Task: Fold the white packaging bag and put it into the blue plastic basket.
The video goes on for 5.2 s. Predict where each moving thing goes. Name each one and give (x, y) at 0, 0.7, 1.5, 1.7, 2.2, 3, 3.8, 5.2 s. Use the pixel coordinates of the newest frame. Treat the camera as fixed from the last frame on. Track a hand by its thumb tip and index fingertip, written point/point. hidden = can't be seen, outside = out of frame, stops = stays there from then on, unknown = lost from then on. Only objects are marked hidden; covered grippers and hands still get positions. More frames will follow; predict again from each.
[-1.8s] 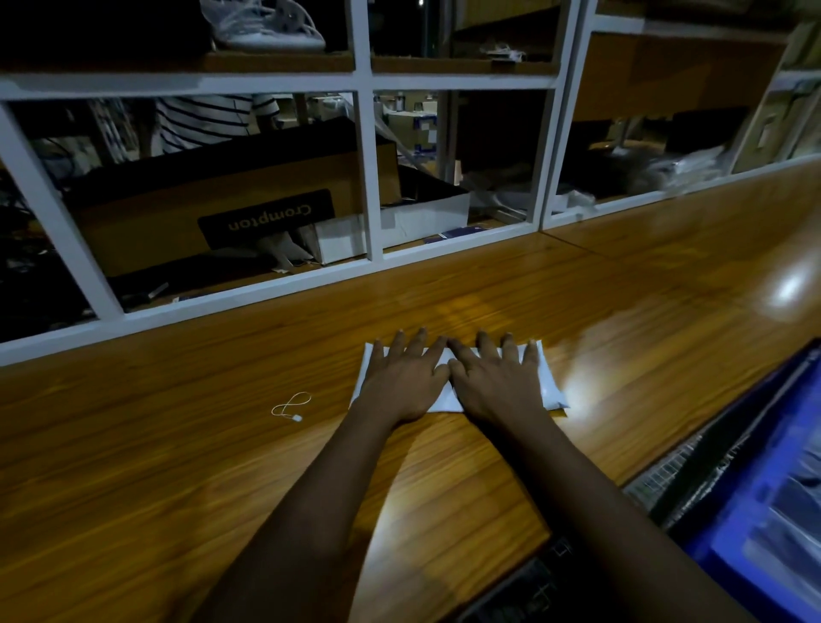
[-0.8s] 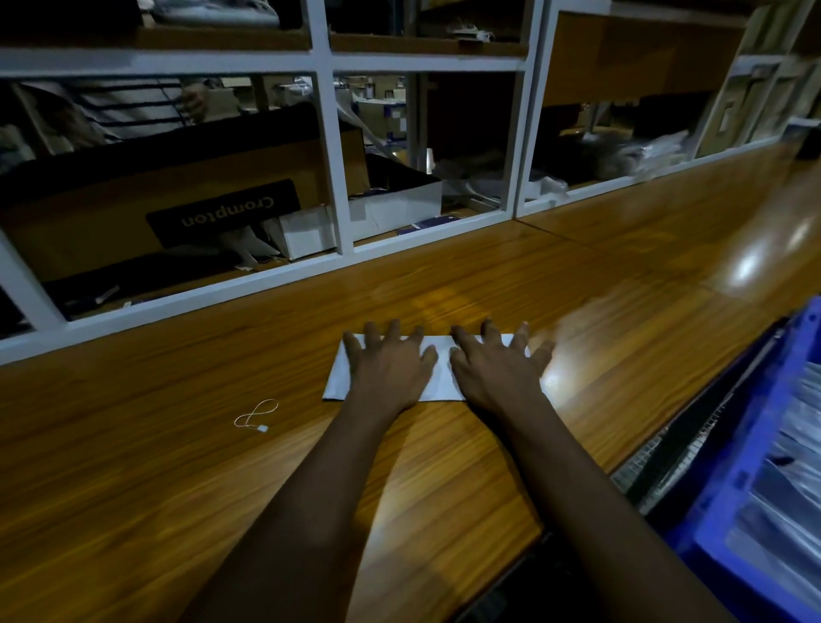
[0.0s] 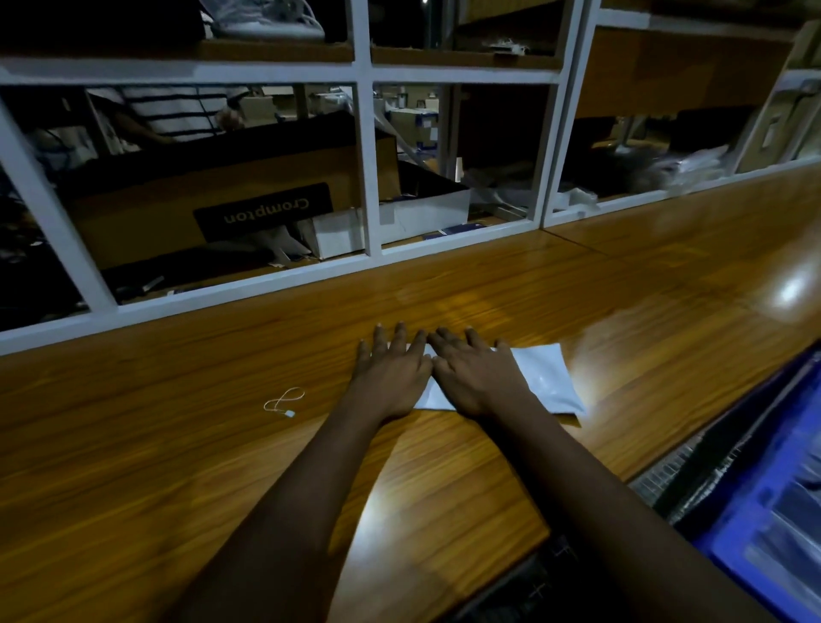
left hand: (426, 360)/(420, 327) (484, 358)/(470, 327) (436, 359)/(427, 332) (432, 362)/(426, 334) (436, 368)/(425, 338) (477, 363)/(467, 328) (445, 360)/(436, 327) (442, 397)/(427, 347)
right hand: (431, 356)/(431, 331) (490, 357)/(493, 343) (450, 364)/(447, 337) (436, 374)/(445, 337) (434, 389)/(457, 341) (481, 359)/(490, 344) (455, 373)/(450, 350) (448, 401)/(475, 344)

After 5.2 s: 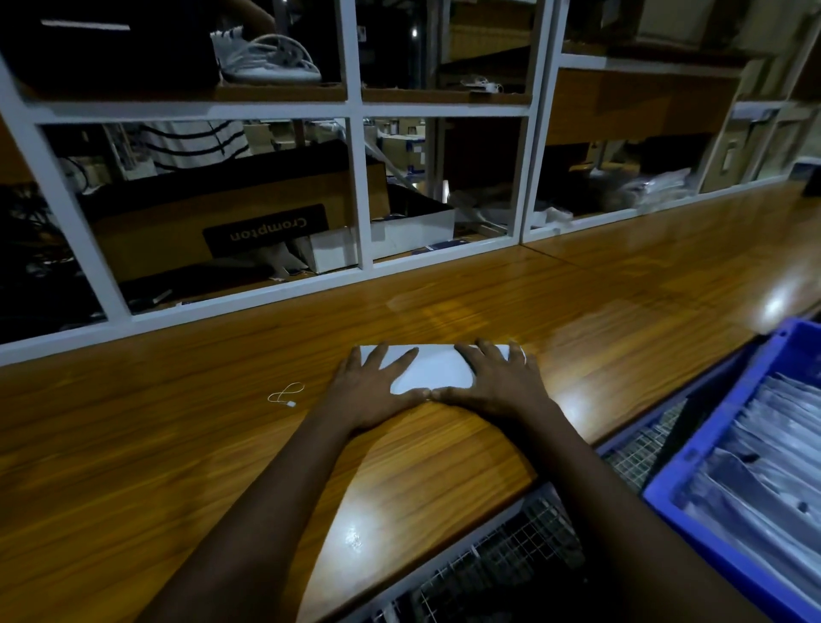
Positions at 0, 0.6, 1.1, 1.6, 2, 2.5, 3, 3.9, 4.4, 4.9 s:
white plastic mailer bag: (441, 371) (446, 375) (446, 375) (450, 381) (447, 383) (465, 391) (581, 361) outside outside outside
left hand: (427, 388)/(413, 346) (425, 380)/(425, 347) (424, 388)/(401, 345) (395, 392)/(395, 355) (396, 391)/(391, 355) (401, 387)/(399, 352) (475, 353)/(467, 317) (671, 398)/(662, 370) stops
right hand: (431, 391)/(457, 344) (444, 373)/(441, 346) (466, 366)/(492, 345) (437, 390)/(449, 344) (428, 395)/(425, 350) (435, 403)/(433, 346) (528, 369)/(558, 301) outside (753, 587)/(726, 556) outside/(730, 529)

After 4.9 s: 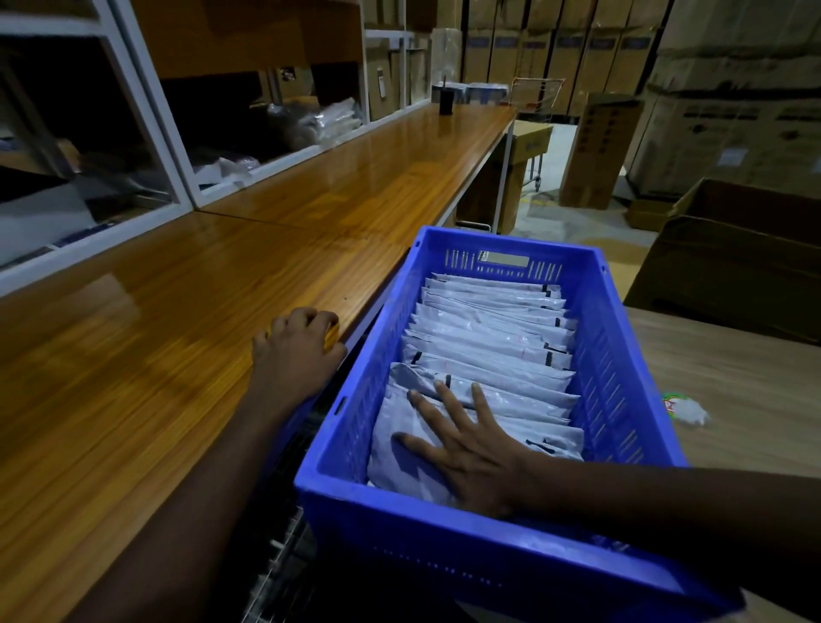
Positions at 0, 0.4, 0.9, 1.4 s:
right hand: (435, 503)/(414, 425) (451, 525)/(418, 403) (412, 458)/(422, 363) (436, 369)/(458, 323)

